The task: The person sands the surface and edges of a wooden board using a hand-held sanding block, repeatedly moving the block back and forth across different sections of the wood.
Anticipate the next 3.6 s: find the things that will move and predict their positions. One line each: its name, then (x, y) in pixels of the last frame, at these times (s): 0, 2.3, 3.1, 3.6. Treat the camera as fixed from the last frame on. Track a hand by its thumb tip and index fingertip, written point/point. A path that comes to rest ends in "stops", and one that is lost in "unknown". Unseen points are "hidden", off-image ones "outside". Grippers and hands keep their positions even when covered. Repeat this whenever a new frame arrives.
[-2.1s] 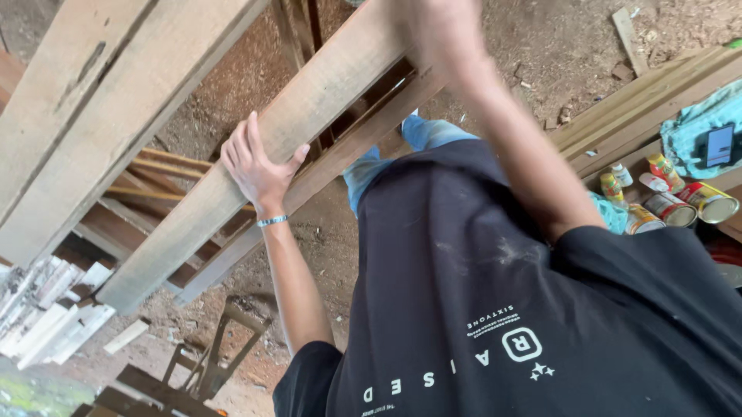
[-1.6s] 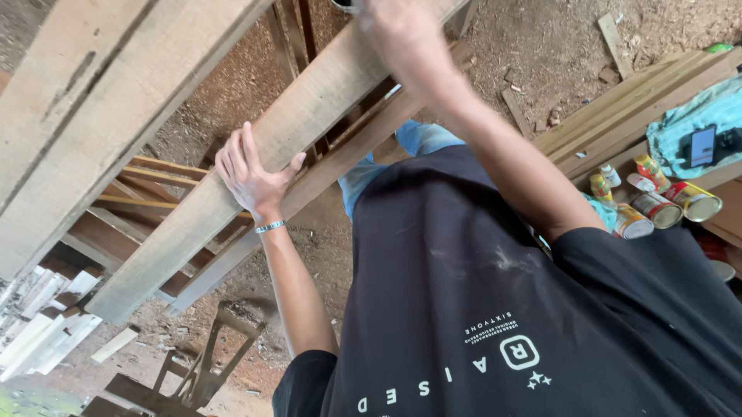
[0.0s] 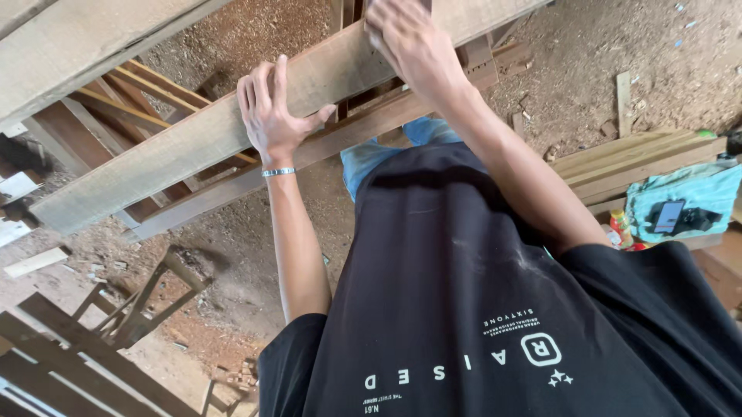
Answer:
long pale wooden board: (313, 81) (211, 144) (232, 158) (232, 158)
dark sanding block: hidden hidden (188, 142) (227, 66)
left hand: (338, 103)/(279, 57) (261, 138)/(175, 113) (234, 231)/(194, 238) (165, 253)/(137, 265)

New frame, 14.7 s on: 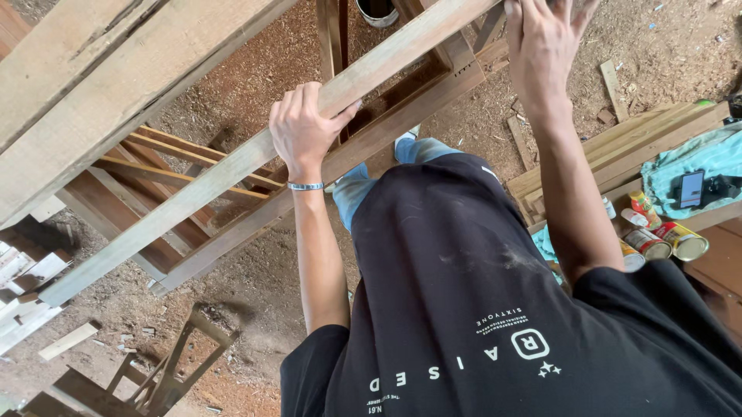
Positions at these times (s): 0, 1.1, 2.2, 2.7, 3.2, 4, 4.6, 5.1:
long pale wooden board: (315, 111) (311, 115) (309, 115) (309, 116) (314, 119) (280, 139) stops
dark sanding block: hidden (563, 13) hidden hidden hidden (571, 28) hidden hidden
left hand: (360, 100)/(318, 93) (362, 105)/(318, 95) (363, 105)/(321, 95) (363, 104)/(321, 96) (364, 105)/(324, 96) (439, 127)/(459, 143) (663, 416)/(655, 416) (345, 147)/(335, 161)
right hand: (521, 9)/outside outside unknown

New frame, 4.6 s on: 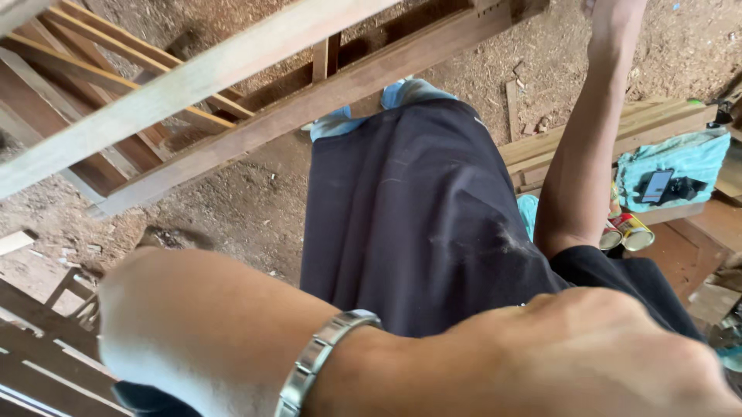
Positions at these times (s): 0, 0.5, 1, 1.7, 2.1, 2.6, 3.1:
long pale wooden board: (238, 60) (238, 60) (238, 60) (238, 60) (238, 60) outside outside
dark sanding block: hidden hidden outside (267, 131) (151, 142) (121, 162) hidden
left hand: outside (321, 89)/(307, 105) (333, 118)/(317, 105) (270, 166)/(246, 156) (177, 161)/(163, 150) (126, 152)/(103, 155) (97, 195)/(91, 190)
right hand: outside outside outside (259, 104)/(290, 94) (209, 48)/(214, 48) outside outside

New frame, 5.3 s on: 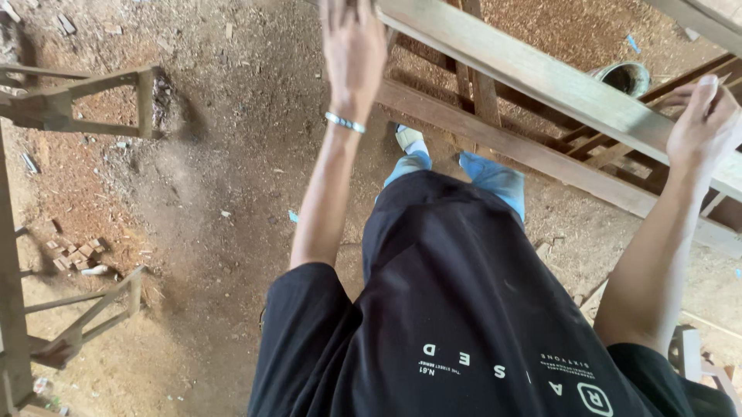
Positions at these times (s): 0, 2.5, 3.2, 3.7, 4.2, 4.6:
long pale wooden board: (574, 95) (560, 89) (560, 98) (565, 106) (563, 106) (566, 117)
dark sanding block: (345, 7) outside outside (405, 17) (441, 37) outside
left hand: (377, 7)/outside (388, 15)/outside (387, 37)/(395, 16) (412, 53)/(416, 27) (451, 69)/(461, 40) outside
right hand: (713, 88)/(678, 101) (713, 83)/(681, 92) (712, 94)/(678, 105) (702, 111)/(670, 118) (700, 112)/(672, 118) (696, 122)/(667, 124)

